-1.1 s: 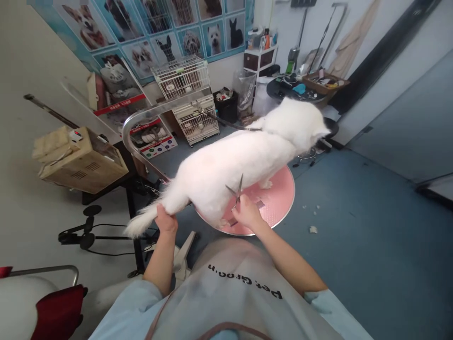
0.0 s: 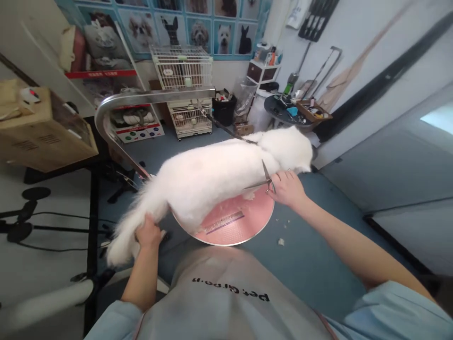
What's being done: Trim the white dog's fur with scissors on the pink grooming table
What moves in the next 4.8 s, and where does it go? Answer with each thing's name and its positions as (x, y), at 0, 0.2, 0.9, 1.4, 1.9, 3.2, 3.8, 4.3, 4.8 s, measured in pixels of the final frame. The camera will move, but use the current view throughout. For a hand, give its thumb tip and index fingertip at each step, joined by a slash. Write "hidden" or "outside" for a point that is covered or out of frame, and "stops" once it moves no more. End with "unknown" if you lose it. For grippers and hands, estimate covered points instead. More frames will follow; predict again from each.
metal grooming scissors: (268, 181) (260, 174) (259, 172) (251, 174) (241, 173) (226, 173) (221, 174) (227, 179) (225, 191)
right hand: (273, 186)/(273, 181) (277, 175)/(273, 174) (275, 171)/(271, 170) (272, 173)/(267, 173) (261, 171)/(257, 171) (250, 174)/(244, 175) (247, 175)/(241, 175) (246, 181)/(241, 179) (239, 204)/(238, 202)

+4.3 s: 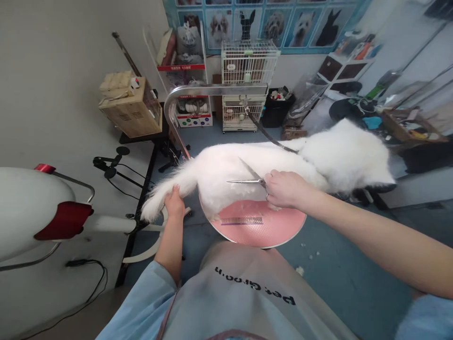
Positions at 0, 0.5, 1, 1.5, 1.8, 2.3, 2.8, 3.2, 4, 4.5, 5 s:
metal grooming scissors: (255, 180) (250, 192) (242, 201) (242, 201) (242, 199) (235, 203) (234, 205) (241, 197) (248, 198) (249, 195) (271, 197)
left hand: (176, 184)/(174, 182) (174, 181)/(173, 179) (175, 173)/(174, 170) (175, 171)/(174, 168) (175, 170)/(175, 165) (177, 170)/(178, 166) (177, 172)/(179, 171) (177, 172)/(179, 172) (174, 170)/(174, 169) (171, 168)/(172, 168) (171, 168)/(170, 168)
right hand: (274, 189)/(270, 185) (260, 210)/(260, 207) (239, 218)/(238, 215) (232, 214)/(235, 212) (233, 214)/(233, 212) (227, 216)/(229, 213) (227, 218)/(231, 216) (242, 219)/(242, 215) (243, 214)/(246, 210) (245, 213)/(247, 210) (265, 214)/(266, 210)

